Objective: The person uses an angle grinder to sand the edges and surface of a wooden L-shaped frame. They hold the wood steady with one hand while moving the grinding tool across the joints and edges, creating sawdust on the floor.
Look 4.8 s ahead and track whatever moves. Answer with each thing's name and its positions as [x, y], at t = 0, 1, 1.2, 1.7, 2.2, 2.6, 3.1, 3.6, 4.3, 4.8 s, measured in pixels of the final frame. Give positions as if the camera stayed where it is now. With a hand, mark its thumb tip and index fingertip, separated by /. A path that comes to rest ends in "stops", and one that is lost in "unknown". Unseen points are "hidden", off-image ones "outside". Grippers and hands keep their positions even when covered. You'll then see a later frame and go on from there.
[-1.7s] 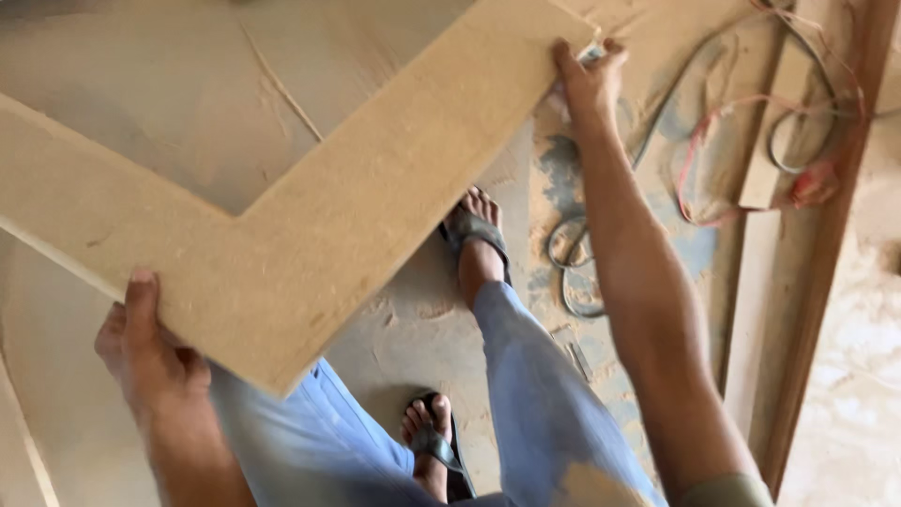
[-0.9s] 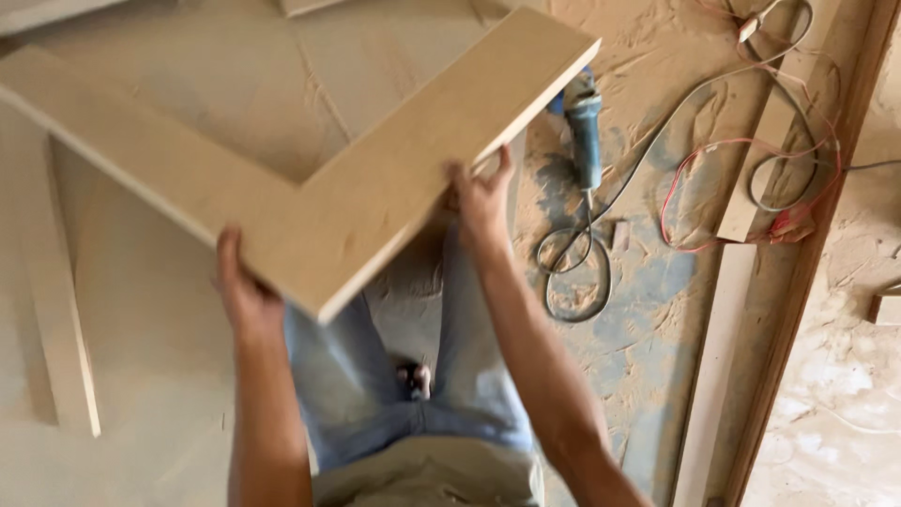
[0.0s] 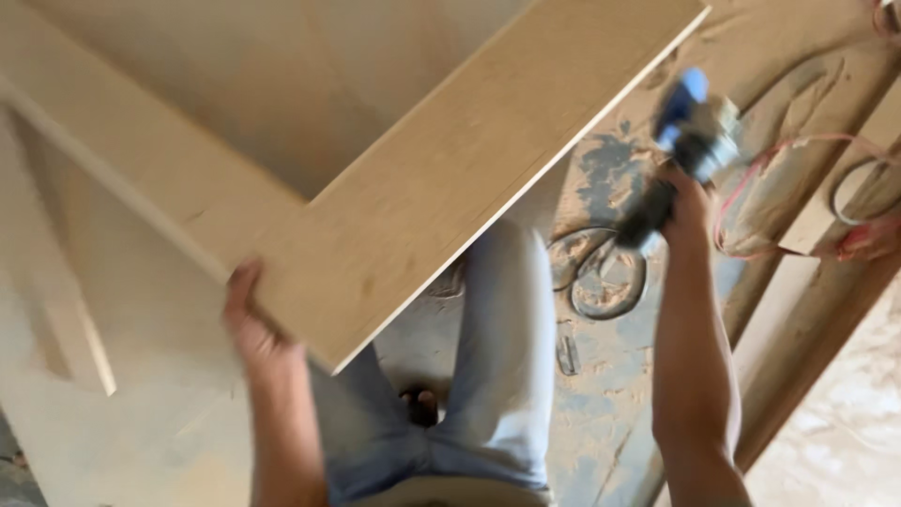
L-shaped wooden frame: [324, 275] [403, 158] [383, 174] [371, 180] [355, 173] [346, 169] [346, 179] [351, 193] [332, 176] [329, 189]
angle grinder with blue disc: [683, 162] [783, 341] [823, 412] [676, 330] [528, 341] [440, 361] [516, 293] [657, 181] [447, 350] [496, 296]
left hand: [246, 264]/[248, 248] [315, 152]/[327, 128] [305, 160]/[320, 133] [287, 173]/[303, 143] [264, 167]/[278, 137] [258, 167]/[278, 140] [259, 175]/[278, 145] [268, 185]/[283, 157] [238, 173]/[273, 137] [230, 186]/[262, 149]

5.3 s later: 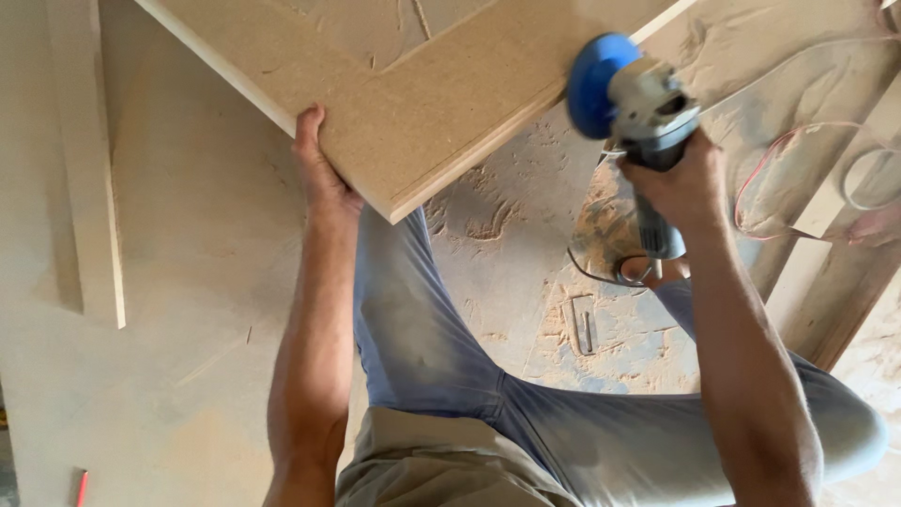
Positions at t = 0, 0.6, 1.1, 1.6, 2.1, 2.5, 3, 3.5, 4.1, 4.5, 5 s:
L-shaped wooden frame: [384, 134] [396, 113] [382, 130] [387, 137] [384, 123] [380, 138] [364, 142] [349, 149] [368, 175] [362, 153] [327, 113]
angle grinder with blue disc: [648, 124] [512, 186] [558, 171] [593, 156] [487, 208] [636, 140] [523, 183] [683, 115] [709, 156] [698, 155] [547, 144]
left hand: [314, 109]/[333, 104] [318, 87]/[345, 79] [307, 100]/[331, 87] [313, 108]/[336, 96] [311, 102]/[336, 97] [306, 109]/[330, 98] [294, 111]/[316, 100] [283, 117]/[307, 105] [317, 149]/[310, 152] [403, 191]/[419, 132] [383, 171]/[400, 81]
right hand: [616, 170]/[656, 131] [519, 232]/[549, 180] [554, 218]/[592, 168] [572, 203]/[610, 157] [504, 250]/[526, 196] [609, 184]/[646, 150] [537, 227]/[561, 173] [647, 155]/[682, 129] [670, 192]/[694, 167] [658, 192]/[681, 163] [541, 191]/[566, 146]

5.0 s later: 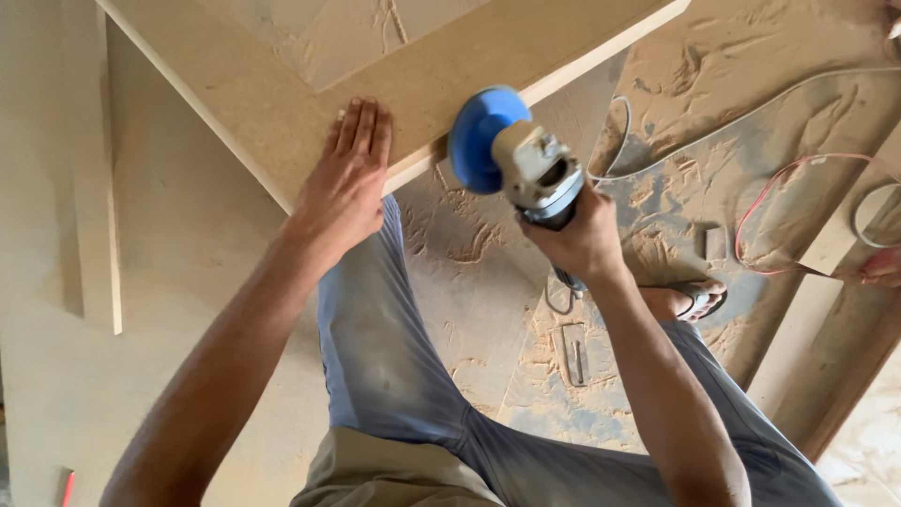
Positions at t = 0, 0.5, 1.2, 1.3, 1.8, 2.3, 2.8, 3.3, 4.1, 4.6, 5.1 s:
L-shaped wooden frame: [307, 141] [306, 127] [279, 138] [279, 142] [286, 139] [283, 143] [279, 141] [272, 139] [259, 36] [268, 120] [267, 148]
angle grinder with blue disc: [532, 169] [544, 142] [596, 128] [555, 149] [525, 156] [623, 124] [515, 155] [640, 93] [692, 129] [575, 147] [488, 181]
left hand: [367, 195]/[379, 109] [364, 190]/[378, 101] [340, 202]/[357, 112] [340, 204]/[356, 114] [345, 204]/[362, 114] [342, 204]/[361, 119] [340, 207]/[357, 119] [340, 205]/[354, 115] [279, 130]/[303, 54] [345, 172]/[367, 88] [342, 183]/[363, 111]
right hand: [525, 216]/[552, 171] [545, 183]/[575, 140] [577, 174]/[607, 139] [549, 191]/[577, 152] [531, 197]/[560, 156] [594, 159]/[624, 132] [526, 193]/[554, 156] [616, 131]/[643, 103] [653, 152]/[671, 129] [563, 186]/[592, 152] [490, 218]/[522, 167]

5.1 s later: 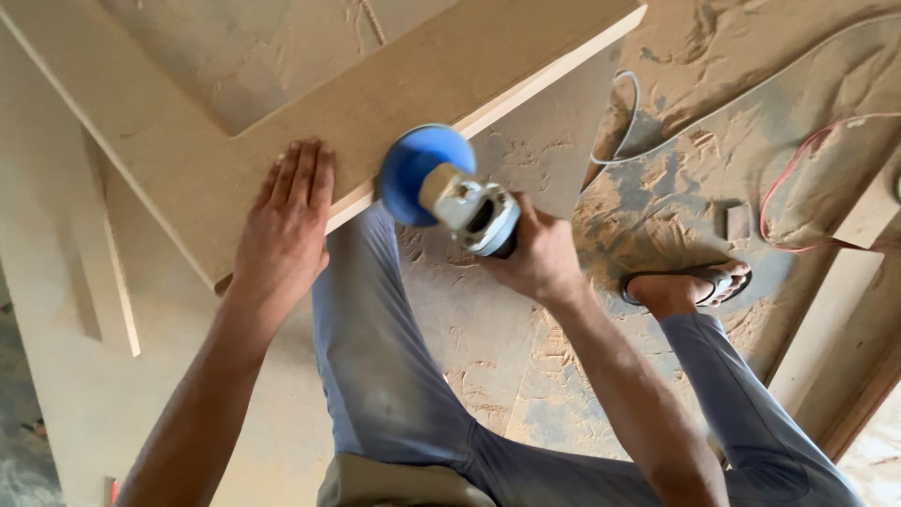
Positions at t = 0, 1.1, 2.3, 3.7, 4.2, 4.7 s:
L-shaped wooden frame: [225, 200] [230, 199] [245, 208] [256, 195] [260, 191] [261, 190]
angle grinder with blue disc: [467, 204] [498, 191] [553, 159] [604, 165] [539, 179] [688, 95]
left hand: [313, 220]/[322, 147] [311, 240]/[323, 158] [320, 252]/[326, 177] [335, 238]/[347, 151] [337, 230]/[352, 149] [333, 236]/[353, 146]
right hand: [473, 243]/[503, 187] [508, 226]/[539, 183] [559, 195]/[591, 156] [594, 200]/[628, 162] [544, 211]/[580, 168] [662, 132]/[692, 106]

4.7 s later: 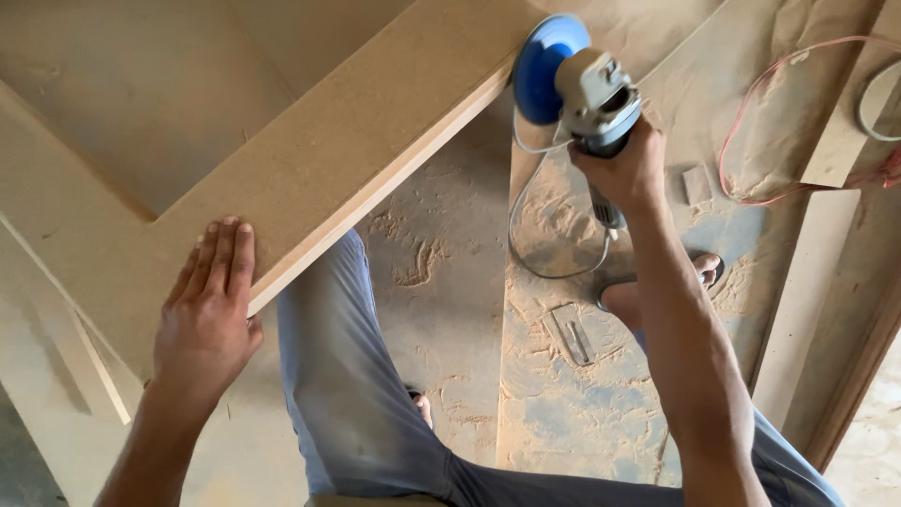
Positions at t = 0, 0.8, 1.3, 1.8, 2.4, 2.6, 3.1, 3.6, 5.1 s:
L-shaped wooden frame: [149, 289] [154, 284] [154, 286] [164, 291] [162, 294] [170, 294] [194, 293] [254, 276] [294, 241]
angle grinder with blue disc: [594, 101] [555, 127] [617, 113] [551, 122] [612, 107] [507, 164] [489, 202] [559, 227] [377, 329]
left hand: [247, 309]/[241, 223] [252, 310]/[246, 226] [253, 309]/[244, 227] [270, 303]/[249, 233] [266, 305]/[247, 233] [266, 312]/[252, 236] [288, 302]/[265, 238] [338, 266]/[315, 225] [233, 257]/[258, 223]
right hand: [575, 143]/[602, 110] [549, 170]/[581, 123] [586, 152]/[608, 127] [544, 170]/[574, 127] [593, 153]/[623, 117] [528, 208]/[550, 170] [503, 248]/[525, 201] [543, 282]/[580, 236] [402, 374]/[414, 330]

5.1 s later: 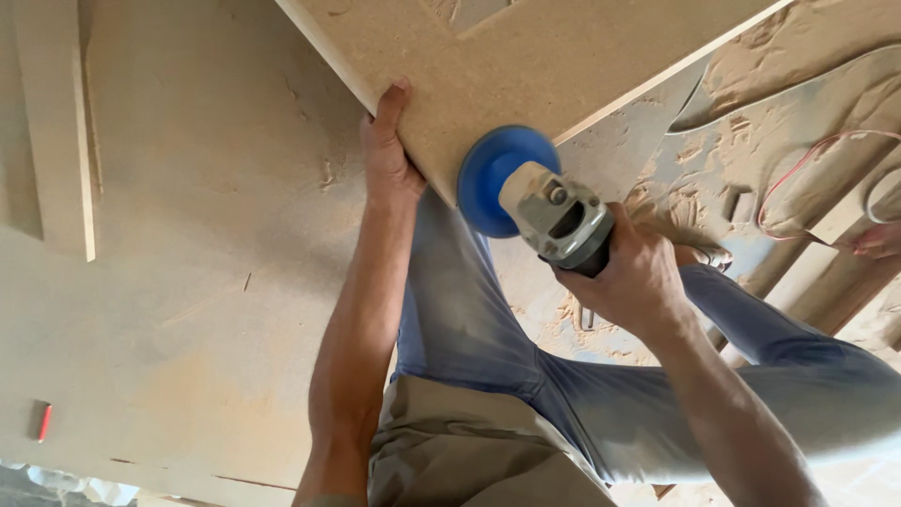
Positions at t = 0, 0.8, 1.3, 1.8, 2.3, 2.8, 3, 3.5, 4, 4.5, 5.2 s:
L-shaped wooden frame: [458, 101] [464, 115] [471, 120] [474, 112] [476, 117] [475, 121] [473, 122] [474, 119] [475, 115] [473, 120] [469, 122]
angle grinder with blue disc: [546, 211] [758, 125] [606, 188] [557, 204] [691, 127] [708, 151] [670, 183] [643, 186] [556, 233] [594, 207] [859, 91]
left hand: [403, 88]/[408, 71] [413, 96]/[413, 73] [419, 104]/[431, 91] [421, 101]/[432, 93] [426, 100]/[434, 88] [425, 103]/[434, 92] [422, 105]/[430, 95] [425, 106]/[428, 97] [425, 106]/[432, 96] [421, 107]/[428, 95] [418, 104]/[423, 92]
right hand: [560, 261]/[596, 219] [719, 170]/[759, 138] [610, 235]/[646, 194] [571, 251]/[599, 208] [679, 188]/[717, 142] [689, 204]/[725, 151] [647, 242]/[693, 187] [638, 245]/[679, 198] [588, 280]/[609, 230] [609, 263]/[633, 206] [816, 135]/[854, 102]

